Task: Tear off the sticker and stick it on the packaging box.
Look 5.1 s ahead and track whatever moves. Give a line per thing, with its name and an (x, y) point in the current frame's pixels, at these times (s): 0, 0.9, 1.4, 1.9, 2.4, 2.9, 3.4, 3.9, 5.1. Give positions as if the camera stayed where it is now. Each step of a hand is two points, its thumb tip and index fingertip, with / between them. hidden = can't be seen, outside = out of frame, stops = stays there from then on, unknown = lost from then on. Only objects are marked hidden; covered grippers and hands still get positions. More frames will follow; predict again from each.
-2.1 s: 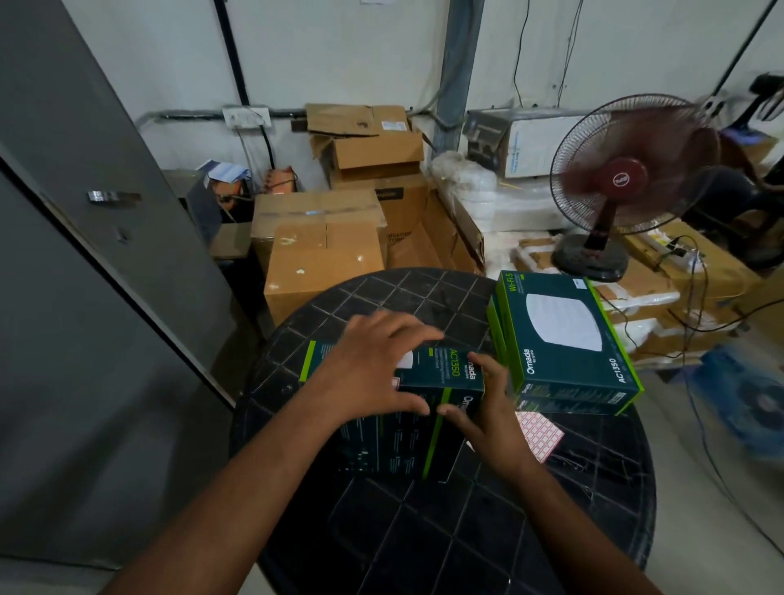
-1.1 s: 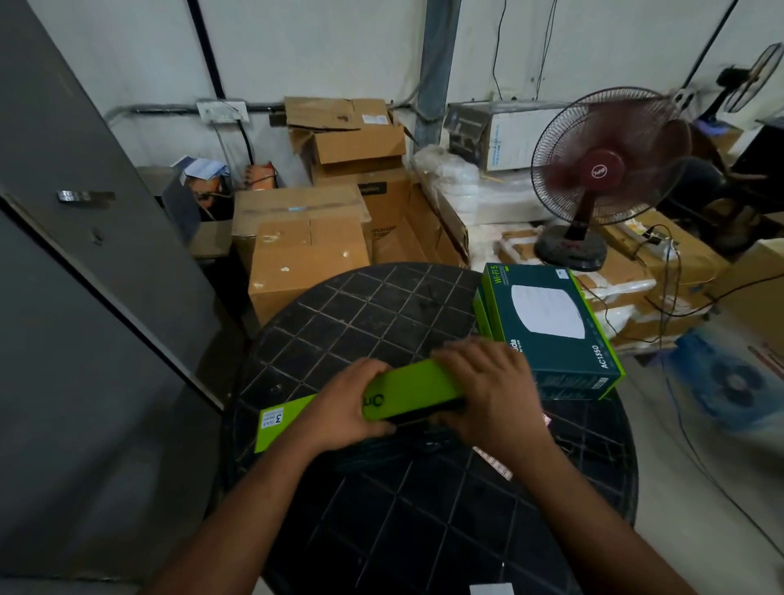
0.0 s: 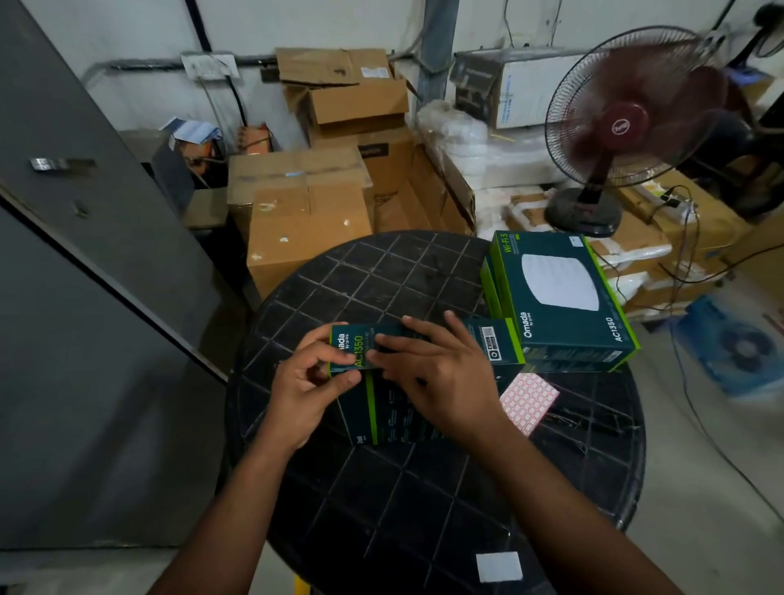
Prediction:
green Omada packaging box: (410, 383) (421, 375) (419, 365) (424, 358) (418, 349) (415, 349) (420, 350) (431, 350) (410, 412)
red and white sticker sheet: (527, 402) (527, 402) (527, 402) (519, 417) (524, 438) (524, 438) (543, 405) (551, 379) (440, 362)
left hand: (364, 373)/(356, 359) (360, 361)/(357, 358) (468, 393)/(444, 326) (453, 379)/(437, 315) (447, 369)/(433, 303) (449, 372)/(434, 306) (452, 372)/(437, 302) (475, 331)/(455, 298) (414, 305)/(438, 302)
right hand: (387, 366)/(374, 353) (494, 357)/(502, 345) (516, 362)/(521, 333) (508, 462)/(514, 433) (503, 415)/(503, 410) (498, 419)/(496, 415) (509, 438)/(535, 405) (561, 397)/(562, 400) (433, 308)/(438, 300)

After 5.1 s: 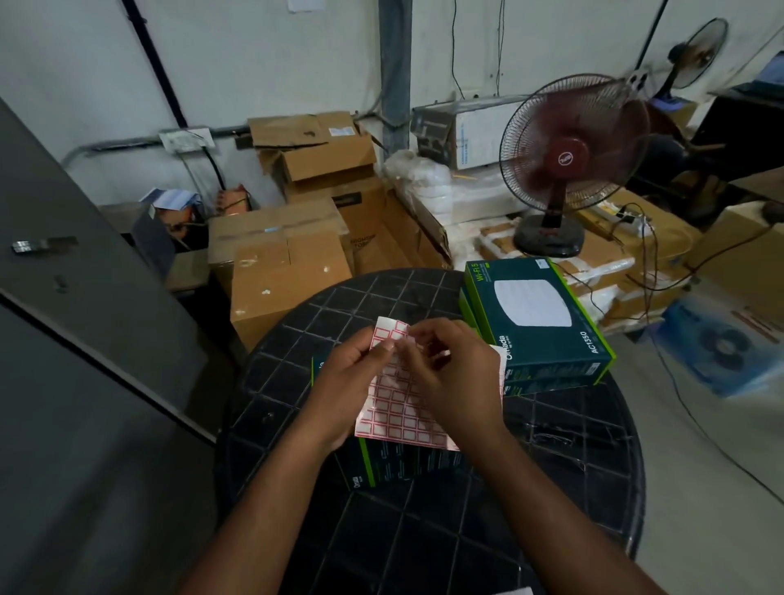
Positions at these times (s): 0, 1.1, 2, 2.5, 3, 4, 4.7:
green Omada packaging box: (398, 448) (398, 448) (398, 448) (409, 395) (413, 389) stops
red and white sticker sheet: (416, 390) (419, 381) (426, 372) (507, 436) (510, 493) (510, 433) (526, 408)
left hand: (387, 339)/(409, 334) (383, 339)/(408, 334) (375, 336)/(398, 326) (435, 359)/(425, 317) (433, 399)/(428, 335) (435, 401)/(425, 341) (432, 405)/(435, 338)
right hand: (405, 339)/(409, 331) (410, 322)/(410, 329) (451, 329)/(450, 347) (525, 408)/(539, 429) (515, 493)/(518, 492) (514, 430)/(515, 408) (535, 393)/(535, 396)

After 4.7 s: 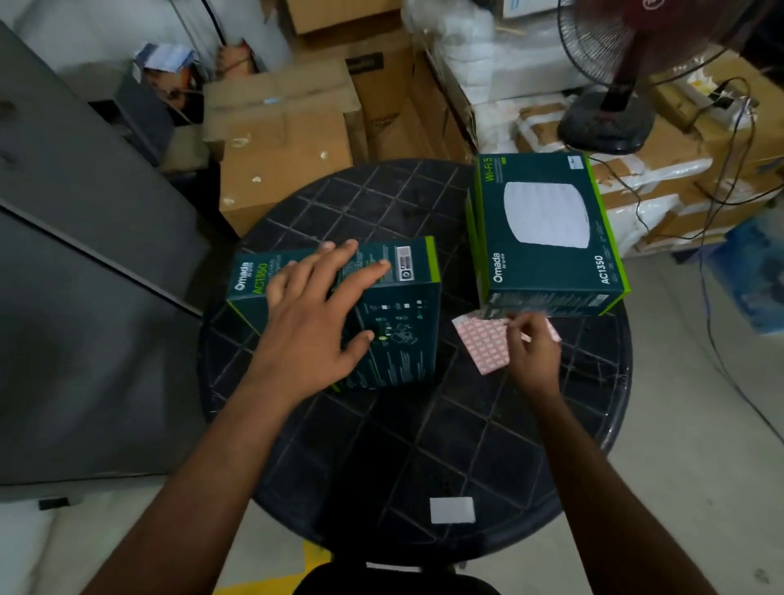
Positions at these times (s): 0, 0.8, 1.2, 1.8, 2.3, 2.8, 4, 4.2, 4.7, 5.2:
green Omada packaging box: (349, 313) (299, 347) (308, 351) (310, 351) (310, 350) (316, 351) (325, 343) (321, 345) (340, 361) (341, 367)
red and white sticker sheet: (500, 340) (418, 381) stops
small red and white sticker: hidden (306, 319) (310, 316) (315, 312) (318, 308) (318, 308) (318, 308) (318, 308) (336, 361) (338, 435)
left hand: (369, 336)/(377, 260) (296, 311)/(302, 287) (310, 312)/(322, 290) (318, 324)/(318, 291) (328, 313)/(321, 283) (325, 323)/(318, 282) (251, 309)/(245, 293) (236, 310)/(231, 298) (237, 319)/(258, 313) (271, 361)/(286, 371)
right hand: (514, 324)/(512, 328) (318, 311)/(324, 318) (334, 302)/(330, 287) (336, 296)/(329, 275) (344, 276)/(338, 273) (330, 308)/(327, 301) (402, 321)/(409, 305) (412, 329)/(419, 313) (459, 327)/(442, 323) (403, 364)/(423, 343)

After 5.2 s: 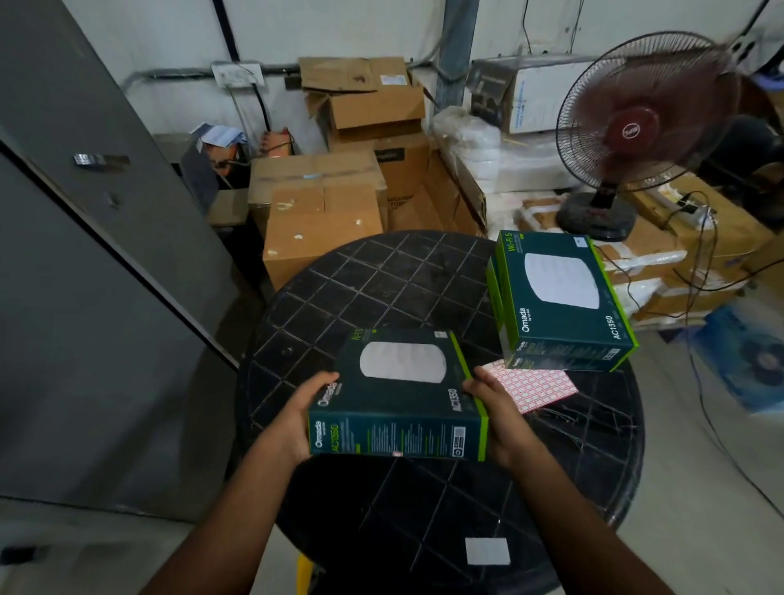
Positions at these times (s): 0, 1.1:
green Omada packaging box: (398, 393) (484, 284)
left hand: (344, 379)/(351, 392) (417, 301)/(411, 289)
right hand: (458, 390)/(468, 377) (530, 349)/(547, 325)

